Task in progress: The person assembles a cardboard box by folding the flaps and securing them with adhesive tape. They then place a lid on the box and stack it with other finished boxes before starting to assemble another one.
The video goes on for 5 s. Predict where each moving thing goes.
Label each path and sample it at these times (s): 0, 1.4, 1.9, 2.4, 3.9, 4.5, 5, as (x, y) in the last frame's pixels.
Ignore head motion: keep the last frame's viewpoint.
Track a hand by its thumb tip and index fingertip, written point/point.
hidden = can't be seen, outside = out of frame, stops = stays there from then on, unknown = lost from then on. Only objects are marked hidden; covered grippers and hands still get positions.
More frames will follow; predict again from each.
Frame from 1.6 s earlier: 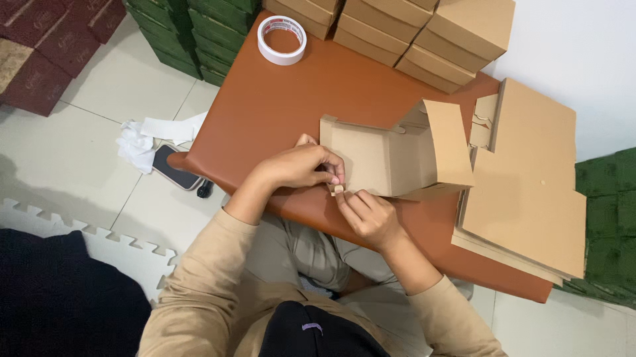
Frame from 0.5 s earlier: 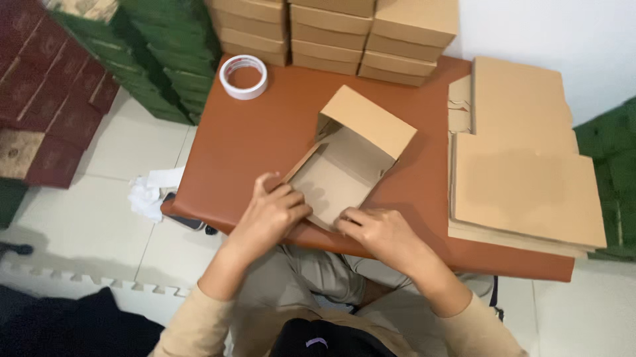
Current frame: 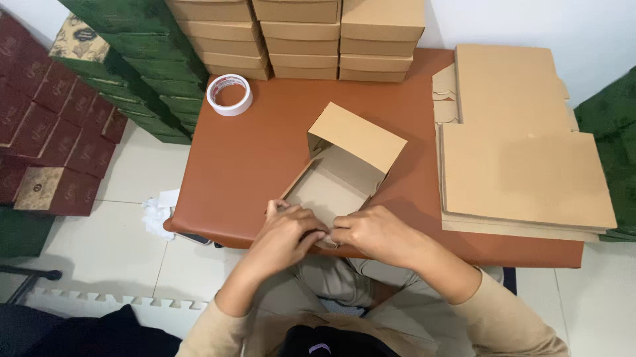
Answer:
brown cardboard box with hinged lid: (345, 171) (315, 157) (316, 160) (308, 165) (312, 166) (319, 162) (319, 166)
left hand: (323, 236)/(323, 234) (349, 205)/(348, 208) (357, 210)/(354, 211) (358, 214)/(353, 222) (359, 216)/(356, 217) (357, 216)/(353, 220) (362, 219)/(359, 222)
right hand: (340, 234)/(343, 241) (367, 216)/(364, 213) (374, 213)/(372, 202) (372, 208)/(364, 204) (380, 214)/(368, 216) (362, 220)/(364, 219) (365, 217)/(365, 217)

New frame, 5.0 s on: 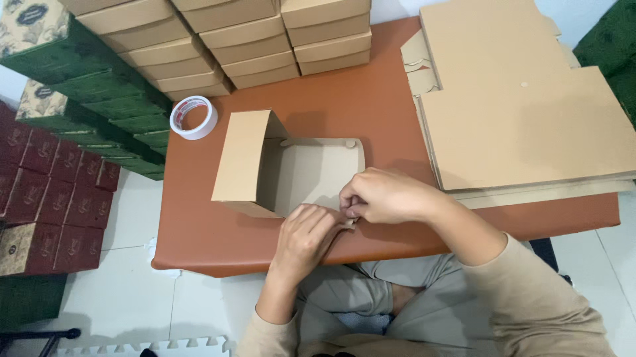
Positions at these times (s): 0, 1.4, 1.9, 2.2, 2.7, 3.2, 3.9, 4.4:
brown cardboard box with hinged lid: (286, 171) (288, 169) (289, 171) (287, 169) (285, 170) (285, 164) (277, 183) (276, 185)
left hand: (346, 220)/(342, 223) (346, 221)/(338, 220) (347, 222)/(347, 218) (348, 222)/(351, 220) (343, 219)/(345, 221) (345, 222)/(338, 227) (332, 226)/(335, 221) (270, 259)/(257, 195)
right hand: (350, 216)/(351, 217) (348, 259)/(338, 259) unknown

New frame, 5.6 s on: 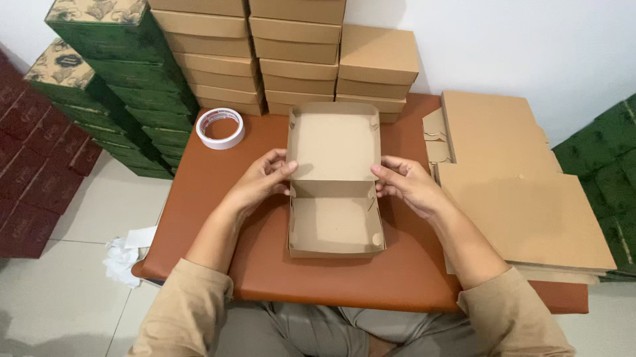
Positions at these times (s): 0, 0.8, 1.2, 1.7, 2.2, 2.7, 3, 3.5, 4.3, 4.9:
brown cardboard box with hinged lid: (335, 180) (343, 195) (344, 202) (348, 200) (345, 200) stops
left hand: (295, 166)/(294, 156) (287, 187)/(298, 169) (286, 191)/(311, 168) (291, 234)/(297, 184) (303, 233)/(305, 200) (299, 221)/(295, 185) (295, 224)/(303, 200) (291, 223)/(297, 198) (301, 230)/(297, 203) (305, 231)/(301, 207)
right hand: (376, 169)/(370, 166) (381, 185)/(380, 157) (385, 188)/(377, 167) (403, 226)/(387, 185) (394, 219)/(381, 193) (390, 224)/(382, 199) (392, 224)/(383, 199) (390, 224)/(386, 202) stops

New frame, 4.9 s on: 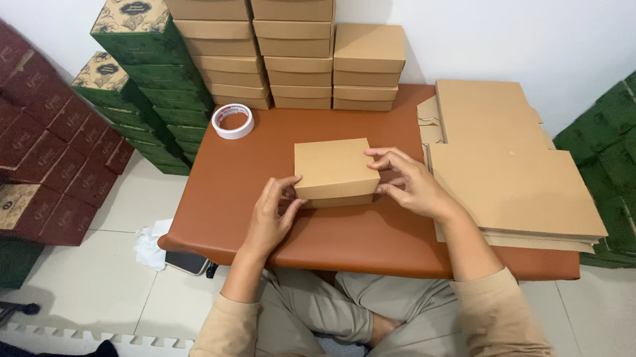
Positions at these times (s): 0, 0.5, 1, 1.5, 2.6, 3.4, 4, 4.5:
brown cardboard box with hinged lid: (335, 172) (336, 172) (335, 169) (334, 168) (383, 24) (373, 22) stops
left hand: (303, 201)/(299, 179) (303, 204)/(301, 180) (308, 204)/(301, 187) (309, 194)/(292, 159) (307, 195)/(309, 180) (310, 196)/(307, 185) (315, 203)/(314, 188) (315, 206)/(315, 192)
right hand: (375, 188)/(375, 170) (376, 190)/(376, 172) (367, 198)/(370, 179) (354, 200)/(362, 163) (408, 48)/(410, 20) (399, 55)/(434, 7) (433, 196)/(474, 182) (445, 201)/(472, 189)

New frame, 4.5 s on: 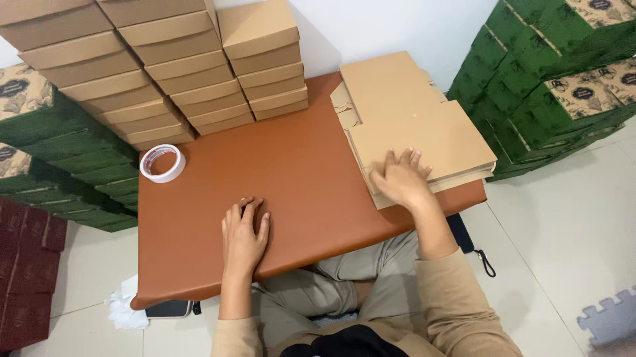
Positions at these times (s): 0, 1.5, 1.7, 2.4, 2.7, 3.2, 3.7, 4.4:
flat die-cut cardboard sheet: (412, 121) (275, 216) (259, 219) (244, 220) (244, 210) (243, 208) (237, 207) (241, 210)
left hand: (266, 216)/(262, 204) (207, 241)/(185, 242) (204, 247)/(183, 256) (257, 280)/(236, 242) (267, 258)/(270, 245) (269, 231)/(257, 222) (257, 226)/(259, 215) (269, 234)/(260, 219)
right hand: (373, 172)/(392, 154) (350, 200)/(353, 183) (329, 184)/(333, 148) (324, 274)/(305, 235) (318, 246)/(305, 237) (302, 222)/(306, 196) (279, 258)/(267, 241) (336, 269)/(320, 233)

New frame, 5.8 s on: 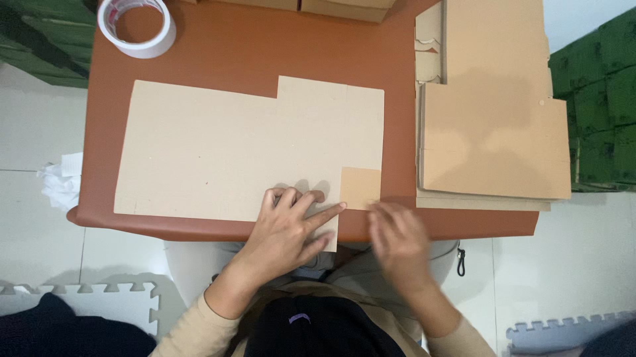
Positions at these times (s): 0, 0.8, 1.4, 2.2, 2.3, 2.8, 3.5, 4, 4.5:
flat die-cut cardboard sheet: (258, 154) (253, 187) (260, 158) (269, 172) (265, 172) (266, 175) (265, 176) (265, 174) (268, 185)
left hand: (332, 240)/(341, 210) (263, 267)/(306, 263) (311, 240)/(315, 229) (278, 234)/(279, 225) (282, 232)/(281, 223) (278, 222)/(278, 216) (273, 215)/(277, 200) (251, 222)/(272, 214) (205, 266)/(205, 249)
right hand: (365, 222)/(363, 214) (391, 157)/(400, 116) (394, 122)/(412, 79) (348, 234)/(345, 211) (324, 244)/(322, 216) (306, 215)/(305, 217) (307, 243)/(298, 213) (291, 241)/(275, 223) (276, 240)/(278, 224)

